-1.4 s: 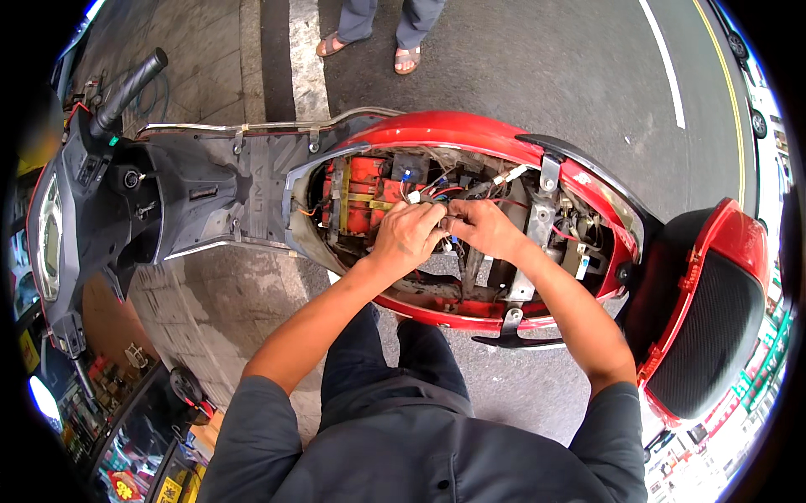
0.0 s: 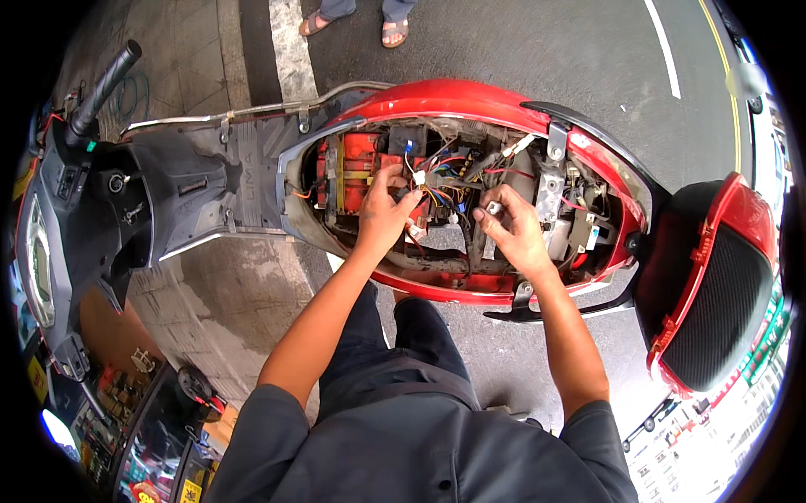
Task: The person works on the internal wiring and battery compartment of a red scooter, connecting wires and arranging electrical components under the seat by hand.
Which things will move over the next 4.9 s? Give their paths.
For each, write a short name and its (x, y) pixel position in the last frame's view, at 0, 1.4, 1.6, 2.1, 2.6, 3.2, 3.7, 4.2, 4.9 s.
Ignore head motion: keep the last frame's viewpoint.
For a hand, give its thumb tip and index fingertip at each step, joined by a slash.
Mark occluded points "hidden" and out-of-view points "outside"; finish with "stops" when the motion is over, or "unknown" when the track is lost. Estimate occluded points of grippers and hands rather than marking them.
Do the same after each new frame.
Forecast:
multicolored wire bundle with blue and white plugs: (440, 195) (437, 182) (436, 183) (439, 185) (426, 185) (436, 180) (441, 178) stops
small white connector: (494, 207) (580, 187) (582, 185) (578, 181) hidden hidden hidden hidden hidden
left hand: (415, 193)/(402, 174) (386, 177)/(393, 179) (386, 183)/(396, 179) (400, 203)/(403, 195) (387, 201)/(393, 193) (392, 172)/(398, 172) (409, 177)/(412, 174) (399, 155)/(405, 154) (412, 371)/(414, 366)
right hand: (479, 215)/(487, 204) (571, 188)/(562, 195) (575, 187)/(565, 193) (566, 184)/(558, 186) (415, 209)/(419, 194) (401, 210)/(412, 197) (405, 202)/(412, 194) (441, 193)/(450, 191) (449, 195)/(450, 196)

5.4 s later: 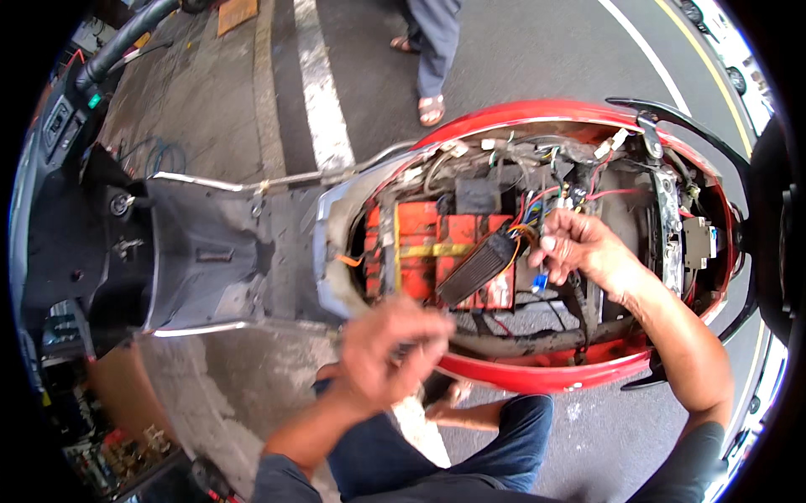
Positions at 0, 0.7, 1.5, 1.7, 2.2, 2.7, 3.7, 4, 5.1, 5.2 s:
left hand: (439, 339)/(442, 324) (529, 199)/(527, 188) (510, 159)/(505, 146) (502, 155)/(500, 143) (511, 178)/(509, 162) (514, 176)/(509, 161) (505, 177)/(517, 159) (502, 182)/(513, 168) (512, 187)/(507, 171) (511, 187)/(509, 170)
right hand: (544, 239)/(549, 241) (553, 206)/(549, 210) (545, 193)/(539, 171) (528, 256)/(512, 244) (544, 216)/(544, 208) (540, 186)/(549, 177) (529, 203)/(523, 198) (528, 205)/(530, 204) (528, 193)/(528, 185) (528, 194)/(528, 185)

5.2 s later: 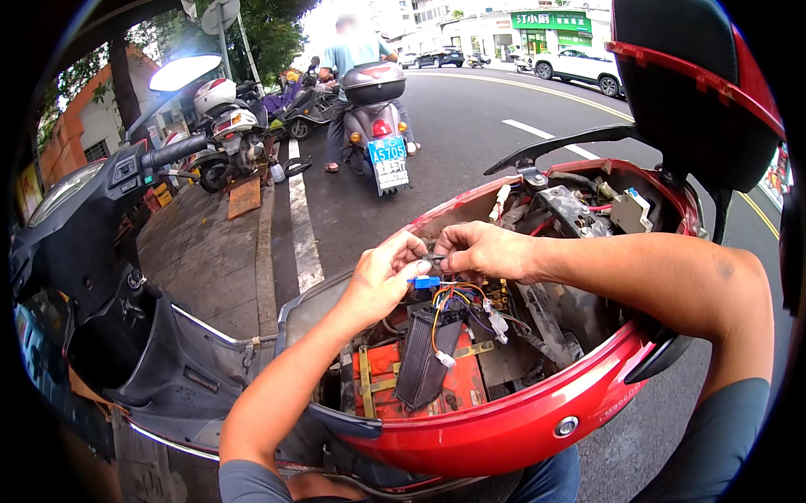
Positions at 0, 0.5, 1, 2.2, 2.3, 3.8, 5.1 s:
left hand: (425, 267)/(422, 256) (419, 268)/(415, 256) (422, 268)/(420, 258) (400, 237)/(402, 238) (399, 236)/(401, 238) (465, 282)/(481, 259) (465, 281)/(470, 250)
right hand: (440, 266)/(441, 262) (436, 269)/(440, 266) (440, 268)/(442, 267) (423, 261)/(425, 248) (429, 275)/(427, 259) (506, 273)/(481, 273) (485, 224)/(485, 217)

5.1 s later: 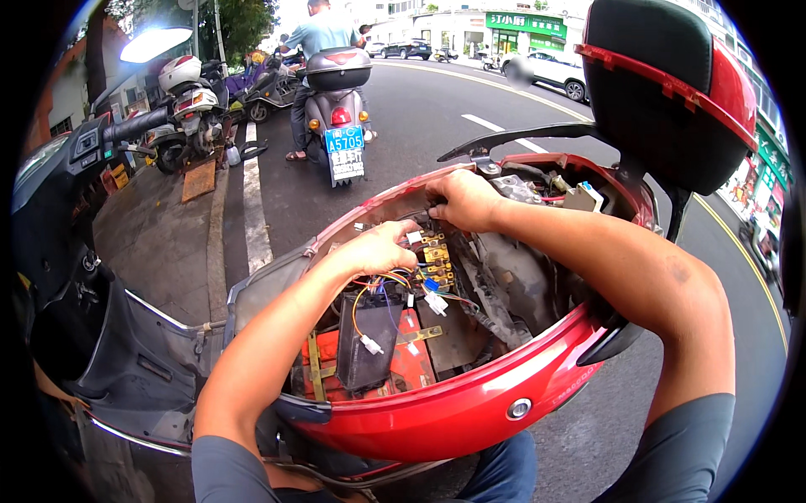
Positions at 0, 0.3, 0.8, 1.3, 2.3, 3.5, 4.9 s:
left hand: (413, 265)/(419, 236) (413, 268)/(414, 234) (415, 262)/(421, 239) (430, 235)/(429, 236) (406, 258)/(396, 262) (426, 220)/(427, 219) (425, 233)/(414, 224)
right hand: (435, 210)/(435, 204) (434, 193)/(434, 186) (435, 188)/(438, 177) (447, 219)/(443, 217) (452, 237)/(441, 221) (456, 236)/(442, 225) (446, 226)/(444, 220)

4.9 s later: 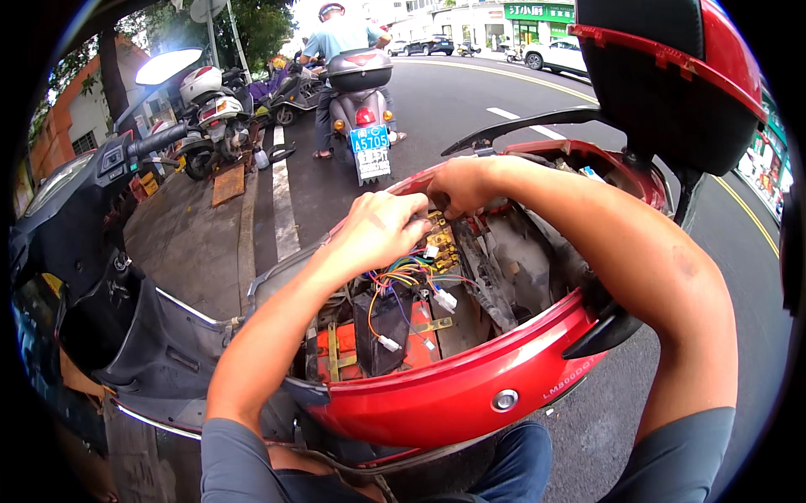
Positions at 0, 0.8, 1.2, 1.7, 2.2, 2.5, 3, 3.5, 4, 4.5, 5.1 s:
small black wire piece: hidden (164, 352) (237, 380) (246, 360) (252, 392) (257, 412) (267, 449) (238, 471) (206, 494) outside outside
left hand: (426, 225)/(416, 216) (162, 342)/(166, 336) (227, 360)/(234, 358) (230, 348)/(235, 343) (256, 316)/(261, 311) (267, 328)/(273, 324) (260, 441)/(270, 441) (211, 435)/(223, 434) (206, 487)/(218, 486) outside outside
right hand: (453, 218)/(452, 213) (423, 173)/(420, 161) (429, 188)/(426, 175) (421, 251)/(412, 237) (409, 360)/(396, 345) (385, 370)/(373, 361) (424, 341)/(425, 327) (459, 395)/(485, 377) (443, 393)/(474, 380) (372, 376)/(391, 373) (309, 368)/(312, 364)

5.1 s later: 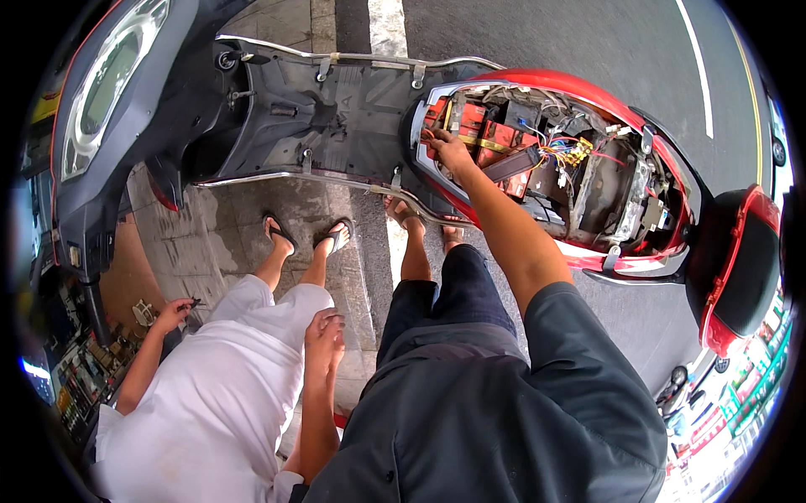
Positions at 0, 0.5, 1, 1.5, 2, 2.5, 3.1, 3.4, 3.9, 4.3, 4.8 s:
right hand: (430, 140)/(428, 131) (499, 107)/(502, 106) (522, 89)/(518, 93) (520, 100)/(518, 97) (511, 98)/(511, 98) (510, 96)/(510, 97) (512, 94)/(510, 97) (518, 96)/(513, 99) (512, 89)/(520, 96) (529, 91)/(535, 98) (524, 99)/(530, 99)

